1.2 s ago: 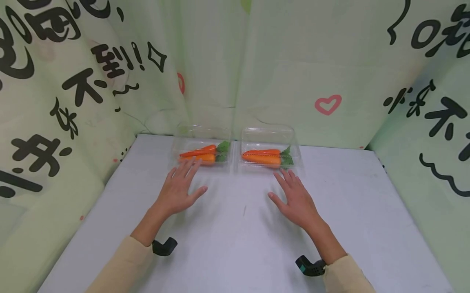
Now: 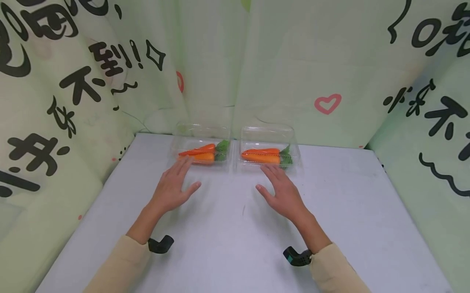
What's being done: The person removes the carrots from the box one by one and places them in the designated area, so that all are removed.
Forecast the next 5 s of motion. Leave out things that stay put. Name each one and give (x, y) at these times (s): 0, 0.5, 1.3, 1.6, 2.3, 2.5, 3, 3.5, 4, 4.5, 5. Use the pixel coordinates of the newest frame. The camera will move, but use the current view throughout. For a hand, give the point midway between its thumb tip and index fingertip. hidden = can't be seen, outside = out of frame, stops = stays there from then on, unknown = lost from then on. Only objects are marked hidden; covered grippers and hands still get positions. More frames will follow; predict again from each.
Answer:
right hand: (265, 177) (260, 174) (255, 173) (253, 172) (251, 169) (250, 168) (247, 168) unknown

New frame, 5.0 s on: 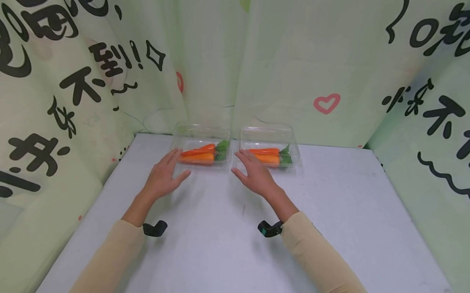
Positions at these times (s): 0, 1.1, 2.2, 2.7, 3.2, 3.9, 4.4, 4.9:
right hand: (240, 161) (235, 160) (234, 159) stops

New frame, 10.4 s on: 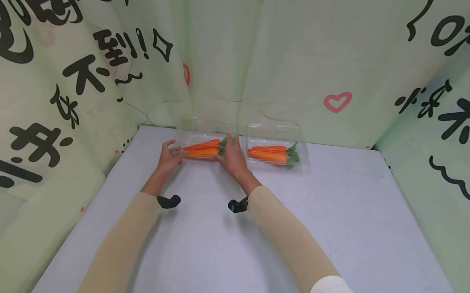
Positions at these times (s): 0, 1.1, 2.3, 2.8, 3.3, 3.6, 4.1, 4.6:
right hand: (227, 145) (235, 143) (230, 144) (225, 148) (222, 149) (219, 149) (218, 154) (217, 157)

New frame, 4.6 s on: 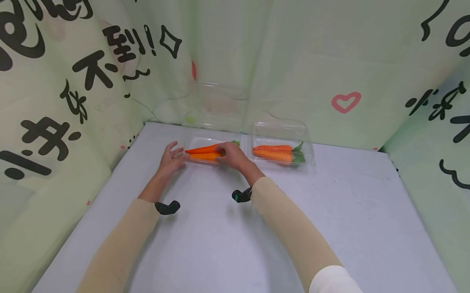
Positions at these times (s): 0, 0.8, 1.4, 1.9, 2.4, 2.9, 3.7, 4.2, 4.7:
light orange carrot with dark green top: (209, 156) (208, 158) (208, 155) (207, 151) (207, 148) (210, 146) (219, 144) (231, 147) (235, 147)
right hand: (221, 155) (221, 156) (221, 154) (221, 151) (223, 149) (227, 147) (235, 147) (248, 150) (252, 150)

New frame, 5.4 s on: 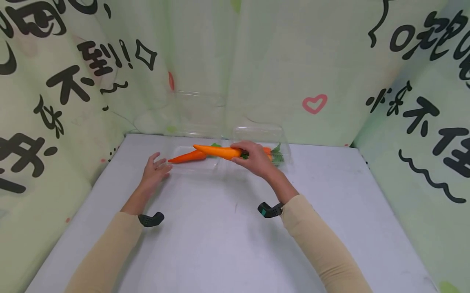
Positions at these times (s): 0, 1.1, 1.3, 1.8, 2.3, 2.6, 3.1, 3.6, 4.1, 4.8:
light orange carrot with dark green top: (221, 151) (231, 152) (235, 153) (241, 155) (248, 157) (253, 157) (258, 159) (266, 160) (275, 161) (285, 164)
right hand: (237, 153) (247, 154) (250, 155) (256, 157) (263, 158) (268, 159) (273, 161) (280, 162) (288, 164) (298, 167)

